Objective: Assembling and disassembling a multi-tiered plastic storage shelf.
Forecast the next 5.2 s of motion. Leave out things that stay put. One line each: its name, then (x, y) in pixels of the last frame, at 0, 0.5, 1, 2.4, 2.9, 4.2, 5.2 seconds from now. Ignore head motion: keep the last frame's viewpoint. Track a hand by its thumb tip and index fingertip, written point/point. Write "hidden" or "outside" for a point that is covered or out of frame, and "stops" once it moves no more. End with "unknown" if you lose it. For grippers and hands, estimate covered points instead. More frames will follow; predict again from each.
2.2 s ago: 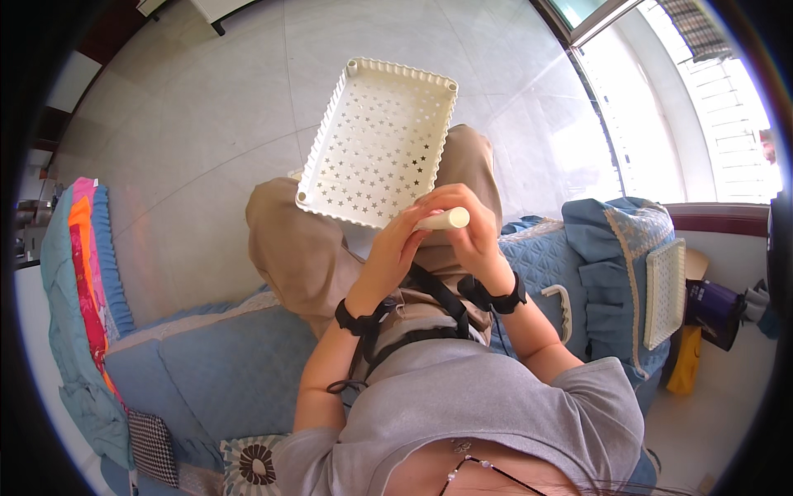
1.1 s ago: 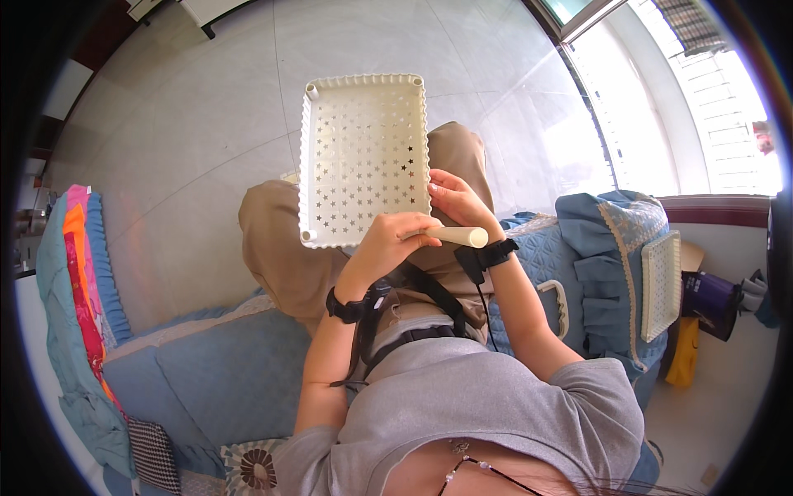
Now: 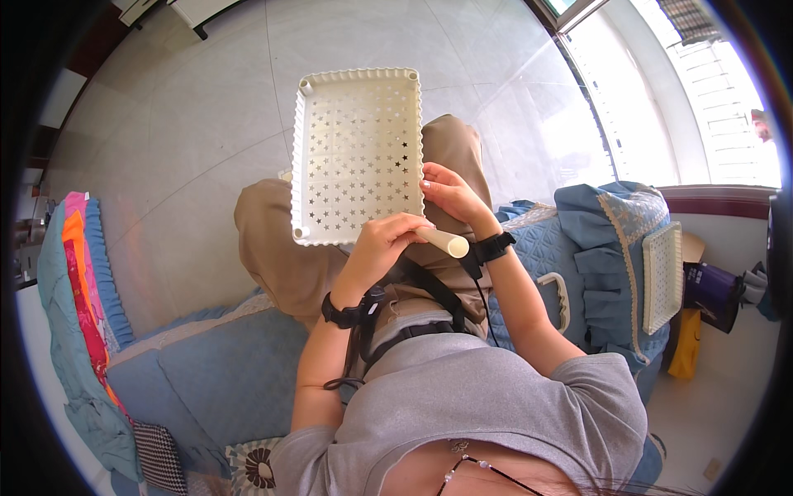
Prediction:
cream three-tier plastic storage shelf: (358, 156) (358, 156) (358, 157) (367, 154) (373, 147) (383, 148) (358, 151)
cream plastic support rod: (439, 239) (437, 234) (436, 242) (524, 131) (677, 269) hidden hidden
left hand: (424, 230)/(435, 222) (423, 225)/(429, 217) (420, 231)/(431, 221) (432, 221)/(430, 198) (425, 219)/(428, 199) (424, 222)/(431, 200) (389, 233)/(405, 209)
right hand: (427, 178)/(414, 169) (427, 178)/(415, 169) (426, 179)/(413, 170) (513, 169)/(516, 151) (676, 296)/(678, 292) (664, 254)/(660, 252) (414, 229)/(409, 222)

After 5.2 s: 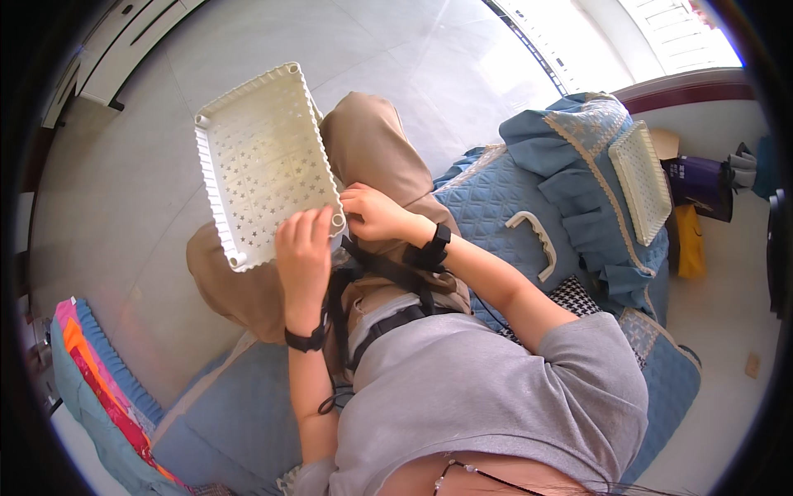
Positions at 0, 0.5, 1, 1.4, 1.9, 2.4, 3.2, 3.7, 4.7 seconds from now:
cream three-tier plastic storage shelf: (269, 167) (261, 169) (235, 184) (232, 184) (189, 182) (277, 156) (310, 160) (281, 171) (306, 184)
left hand: (327, 234)/(330, 207) (343, 207)/(346, 185) (253, 203)/(259, 170) (250, 264)/(260, 254) (210, 356)/(217, 360) (203, 319)/(189, 308) (294, 330)/(285, 310) (363, 361)/(320, 324) (370, 394)/(342, 380)
right hand: (353, 220)/(346, 215) (328, 217)/(320, 209) (327, 210)/(314, 178) (327, 209)/(315, 207) (296, 155)/(270, 151) (390, 109)/(343, 92) (425, 118)/(404, 103) (364, 252)/(341, 227) (381, 386)/(378, 350)

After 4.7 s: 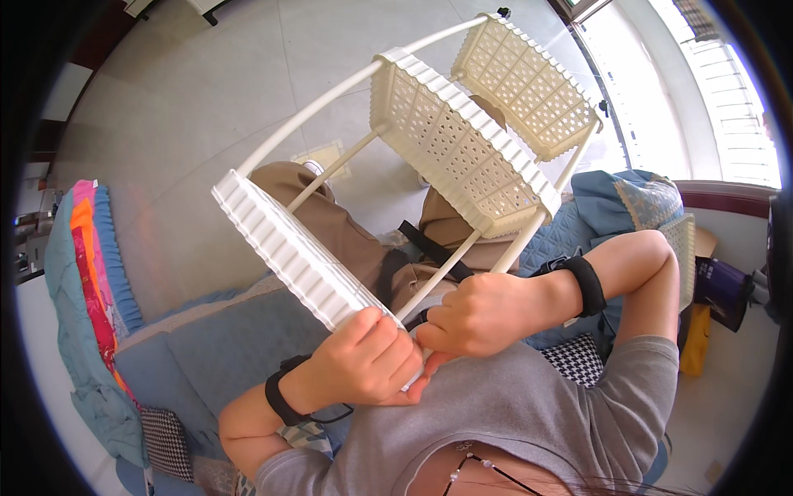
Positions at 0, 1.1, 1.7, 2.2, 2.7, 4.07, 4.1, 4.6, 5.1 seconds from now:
cream three-tier plastic storage shelf: (440, 155) (451, 137) (459, 139) (457, 99) (413, 123) (498, 139) (498, 137) (492, 133) (507, 131)
left hand: (424, 369)/(404, 347) (421, 339)/(422, 248) (219, 156)/(261, 145) (143, 214)/(206, 208) (216, 225)/(265, 197) (329, 405)/(342, 331) (333, 403)/(345, 329) (433, 374)/(382, 345) (402, 360)/(405, 332)
right hand: (438, 363)/(448, 329) (430, 240)/(456, 233) (425, 272)/(473, 276) (452, 302)/(493, 315) (438, 289)/(427, 287) (450, 302)/(493, 284) (438, 317)/(468, 290) (434, 328)/(438, 311) (449, 340)/(470, 306)

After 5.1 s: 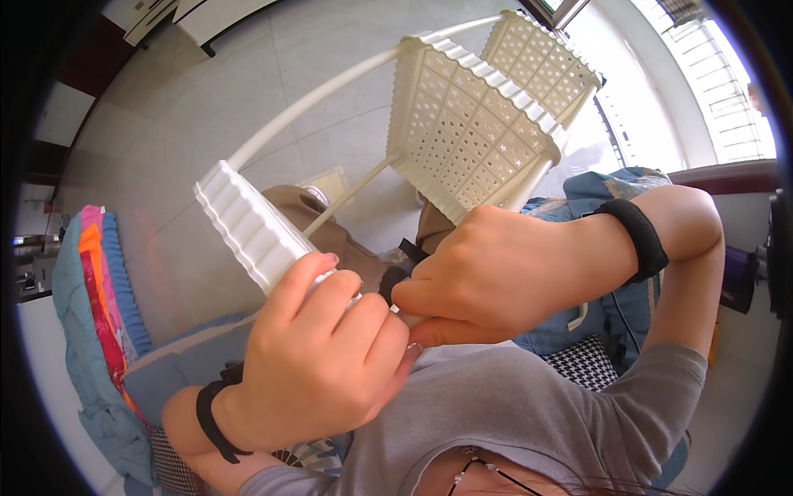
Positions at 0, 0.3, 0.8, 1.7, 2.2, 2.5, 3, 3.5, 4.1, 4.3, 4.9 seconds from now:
cream three-tier plastic storage shelf: (461, 134) (466, 136) (448, 141) (400, 137) (389, 118) (396, 115) (366, 115) (316, 177) (333, 142) (331, 141) (340, 146)
left hand: (385, 353)/(382, 323) (385, 355)/(379, 327) (376, 359)/(365, 351) (383, 269)/(343, 230) (327, 236)/(293, 211) (337, 230)/(303, 191) (313, 246)/(317, 215) (356, 259)/(339, 258) (383, 213)/(372, 204) (374, 208)/(365, 205) (398, 218)/(389, 212)
right hand: (427, 332)/(445, 299) (430, 340)/(447, 302) (412, 349)/(424, 315) (379, 74)/(381, 60) (413, 192)/(425, 199) (421, 179)/(431, 191) (429, 118)/(433, 140) (400, 109)/(395, 132) (379, 222)/(372, 192) (369, 220)/(363, 197) (374, 218)/(365, 204)

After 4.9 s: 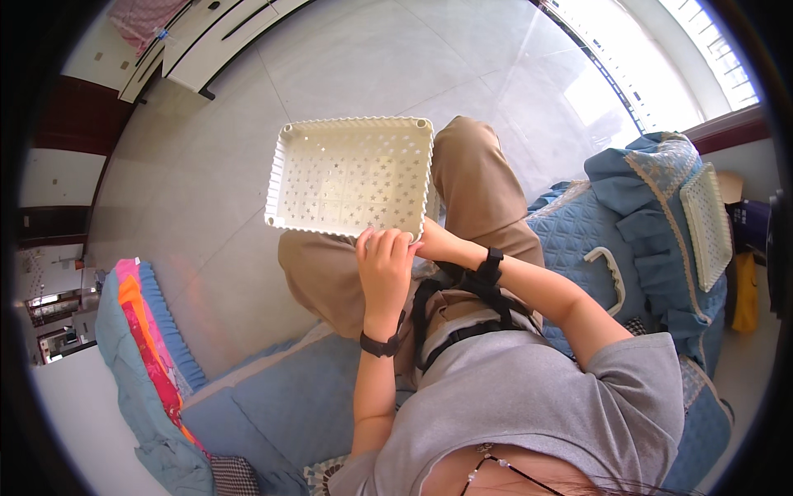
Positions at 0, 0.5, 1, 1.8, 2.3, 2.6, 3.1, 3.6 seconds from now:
left hand: (421, 239)/(411, 235) (430, 221)/(424, 218) (431, 230)/(423, 226) (438, 225)/(430, 221) (440, 224)/(432, 220) (426, 211)/(419, 209) (427, 211)/(417, 208) (441, 206)/(434, 203)
right hand: (399, 240)/(388, 228) (408, 220)/(405, 216) (408, 232)/(399, 214) (410, 222)/(409, 215) (410, 224)/(406, 217) (416, 226)/(418, 220) (416, 204)/(412, 208) (422, 202)/(418, 200)

